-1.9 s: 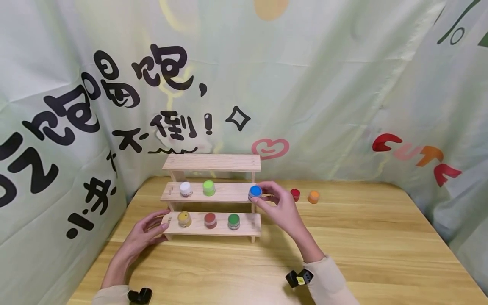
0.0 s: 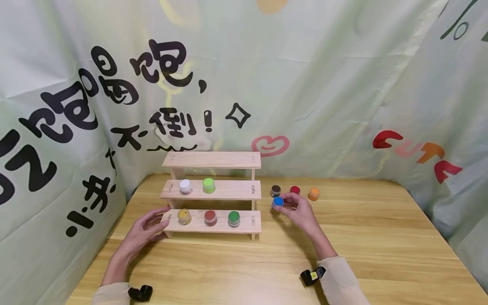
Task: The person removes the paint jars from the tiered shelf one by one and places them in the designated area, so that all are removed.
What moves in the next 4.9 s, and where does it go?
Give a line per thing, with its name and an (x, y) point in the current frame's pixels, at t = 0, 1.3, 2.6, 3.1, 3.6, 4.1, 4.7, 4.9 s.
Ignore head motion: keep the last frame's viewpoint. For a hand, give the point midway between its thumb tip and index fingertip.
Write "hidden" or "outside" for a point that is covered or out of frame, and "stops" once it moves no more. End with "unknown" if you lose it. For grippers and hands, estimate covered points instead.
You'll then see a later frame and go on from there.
right hand: (284, 203) (285, 206) (278, 195) (260, 193) (242, 189) (230, 187) (219, 186) (216, 186)

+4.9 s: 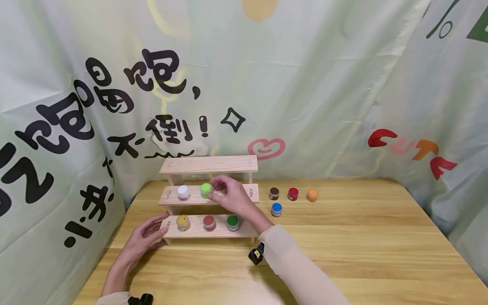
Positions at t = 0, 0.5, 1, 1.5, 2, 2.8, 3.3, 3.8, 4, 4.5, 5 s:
lime green paint jar: (206, 190) (206, 189) (207, 190) (213, 190) (221, 191) (235, 198) (246, 202) (258, 205) (262, 206) (272, 207) (284, 204)
right hand: (213, 190) (209, 189) (210, 189) (216, 189) (224, 191) (239, 199) (250, 202) (263, 205) (267, 206) (277, 208) (289, 205)

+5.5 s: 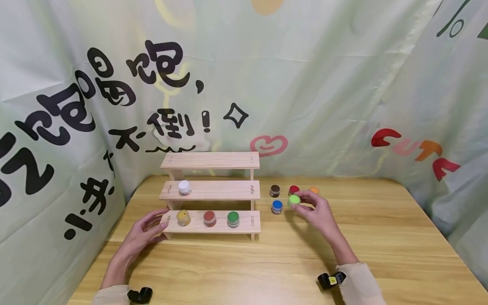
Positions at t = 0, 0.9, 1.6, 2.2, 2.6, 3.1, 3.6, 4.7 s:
right hand: (299, 201) (303, 205) (301, 207) (302, 208) (305, 201) (298, 200) (285, 203) (230, 193)

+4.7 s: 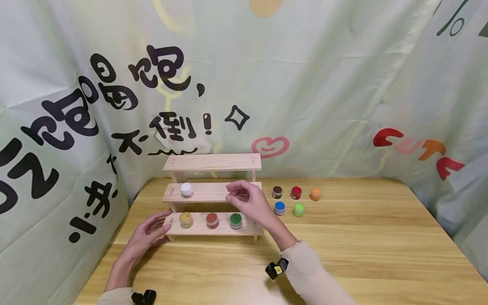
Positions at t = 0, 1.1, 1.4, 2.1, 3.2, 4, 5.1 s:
white paint jar: (187, 190) (187, 190) (187, 189) (187, 189) (211, 189) (238, 196) (280, 203)
right hand: (232, 194) (193, 189) (191, 189) (192, 190) (215, 190) (241, 197) (286, 204)

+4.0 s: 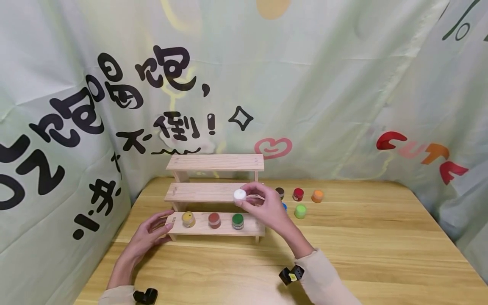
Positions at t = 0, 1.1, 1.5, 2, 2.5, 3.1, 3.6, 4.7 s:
white paint jar: (240, 197) (282, 204) (298, 206) (313, 204) (319, 207) (320, 212) stops
right hand: (244, 197) (288, 205) (302, 206) (319, 203) (324, 206) (326, 211) (327, 212) (328, 201)

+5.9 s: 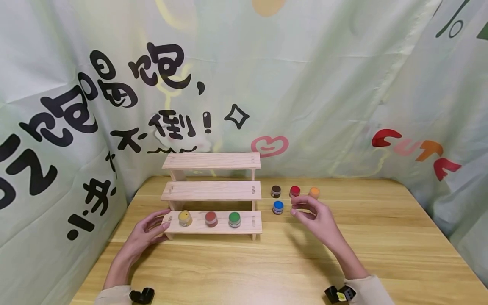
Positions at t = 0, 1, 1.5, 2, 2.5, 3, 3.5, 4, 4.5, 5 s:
dark green paint jar: (234, 219) (234, 219) (234, 219) (235, 220) (234, 220) (237, 223) (247, 222) (257, 226) (268, 227) (276, 224)
right hand: (297, 208) (258, 215) (243, 220) (240, 220) (240, 220) (243, 222) (252, 223) (262, 228) (273, 228) (282, 224)

